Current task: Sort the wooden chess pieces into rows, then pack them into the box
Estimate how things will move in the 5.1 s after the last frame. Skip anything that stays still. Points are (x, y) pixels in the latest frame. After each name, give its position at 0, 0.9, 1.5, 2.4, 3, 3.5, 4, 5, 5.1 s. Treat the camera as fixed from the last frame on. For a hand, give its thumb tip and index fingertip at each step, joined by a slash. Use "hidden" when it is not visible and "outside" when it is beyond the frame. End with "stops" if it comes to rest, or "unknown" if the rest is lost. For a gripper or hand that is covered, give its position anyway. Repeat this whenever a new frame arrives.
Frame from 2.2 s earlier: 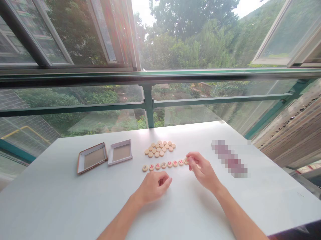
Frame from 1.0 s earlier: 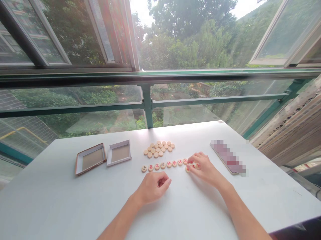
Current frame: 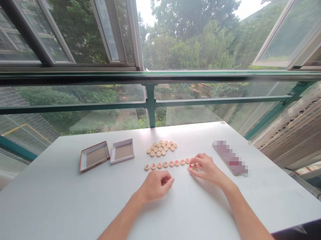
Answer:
round wooden chess piece, red character: (175, 145) (174, 145) (178, 147) (171, 171) (171, 174) (171, 170) (171, 172) stops
left hand: (171, 179)/(170, 185) (171, 179)/(169, 186) (171, 178)/(169, 184) (173, 174)/(167, 184) (170, 171)/(167, 186) (171, 174)/(168, 184) (171, 170)/(168, 184) stops
right hand: (191, 169)/(192, 167) (177, 146)/(173, 146) (180, 149)/(176, 148) (174, 172)/(169, 170) (171, 174)/(170, 174) (175, 168)/(170, 167) (171, 174)/(168, 169) (170, 180)/(169, 173) (170, 179)/(169, 174)

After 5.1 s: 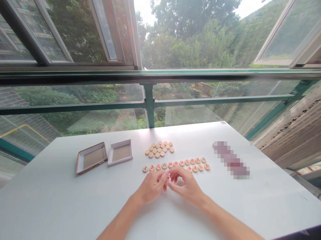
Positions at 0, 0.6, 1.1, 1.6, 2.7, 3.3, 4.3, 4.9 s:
round wooden chess piece, red character: (169, 176) (168, 174) (169, 175) (170, 177) (180, 163) (185, 159) (183, 169) (184, 172)
left hand: (168, 173)/(167, 187) (170, 177)/(167, 189) (170, 175)/(172, 184) (169, 176)/(173, 184) (170, 179)/(169, 185) stops
right hand: (169, 182)/(168, 176) (171, 181)/(169, 174) (172, 181)/(167, 176) (172, 182)/(167, 176) (185, 166)/(178, 162) (189, 160)/(184, 157) (183, 169)/(184, 172) (184, 165)/(184, 168)

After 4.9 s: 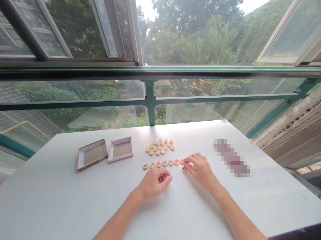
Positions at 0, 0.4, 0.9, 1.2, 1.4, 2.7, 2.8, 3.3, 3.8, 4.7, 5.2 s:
round wooden chess piece, black character: (172, 147) (172, 147) (172, 147) (172, 147) (172, 147) (171, 175) (171, 176) (172, 175) (174, 177) (174, 182) (174, 179)
right hand: (185, 163)/(185, 166) (185, 165)/(185, 165) (186, 160)/(185, 162) (180, 155)/(178, 153) (173, 149)/(173, 147) (173, 180)/(170, 184) (173, 179)/(170, 185) (175, 177)/(170, 173) (172, 179)/(172, 178) (174, 176)/(173, 179) (173, 183)/(170, 177)

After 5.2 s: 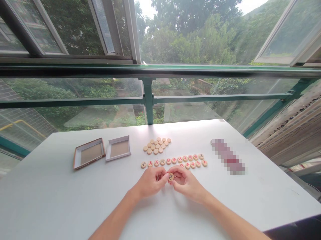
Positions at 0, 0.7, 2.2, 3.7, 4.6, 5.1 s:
round wooden chess piece, black character: (171, 177) (170, 176) (176, 168) hidden (174, 167) hidden
round wooden chess piece, black character: (161, 150) (161, 150) (161, 150) (161, 150) (163, 150) (167, 162)
right hand: (170, 181)/(168, 175) (170, 181)/(168, 177) (179, 171)/(176, 169) (169, 154)/(167, 152) (165, 150)/(163, 150) (169, 164)/(167, 161)

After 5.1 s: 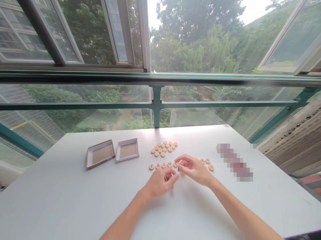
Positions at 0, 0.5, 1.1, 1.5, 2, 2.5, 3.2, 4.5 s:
round wooden chess piece, black character: (176, 164) (177, 173) (177, 173) (176, 174) (177, 174) (176, 174) (184, 167) (178, 172)
right hand: (179, 166)/(176, 163) (181, 176)/(175, 173) (178, 178)/(174, 172) (179, 179)/(175, 174) (178, 178)/(175, 173) (179, 179)/(175, 174) (185, 172)/(183, 165) (182, 176)/(179, 176)

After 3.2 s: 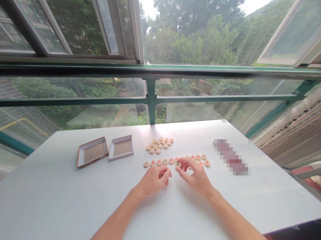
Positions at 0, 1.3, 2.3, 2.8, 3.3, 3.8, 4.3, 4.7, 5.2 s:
round wooden chess piece, black character: (178, 164) (172, 169) stops
round wooden chess piece, black character: (159, 151) (159, 151) (159, 151) (159, 151) (159, 151) (159, 151) (158, 151) (159, 150) (169, 144)
right hand: (179, 169)/(178, 162) (176, 173)/(173, 173) (174, 171)/(174, 172) (174, 171)/(173, 172) (178, 167)/(176, 168) (173, 158)/(164, 155) (160, 152)/(158, 151) (158, 154)/(161, 152) (170, 148)/(169, 145)

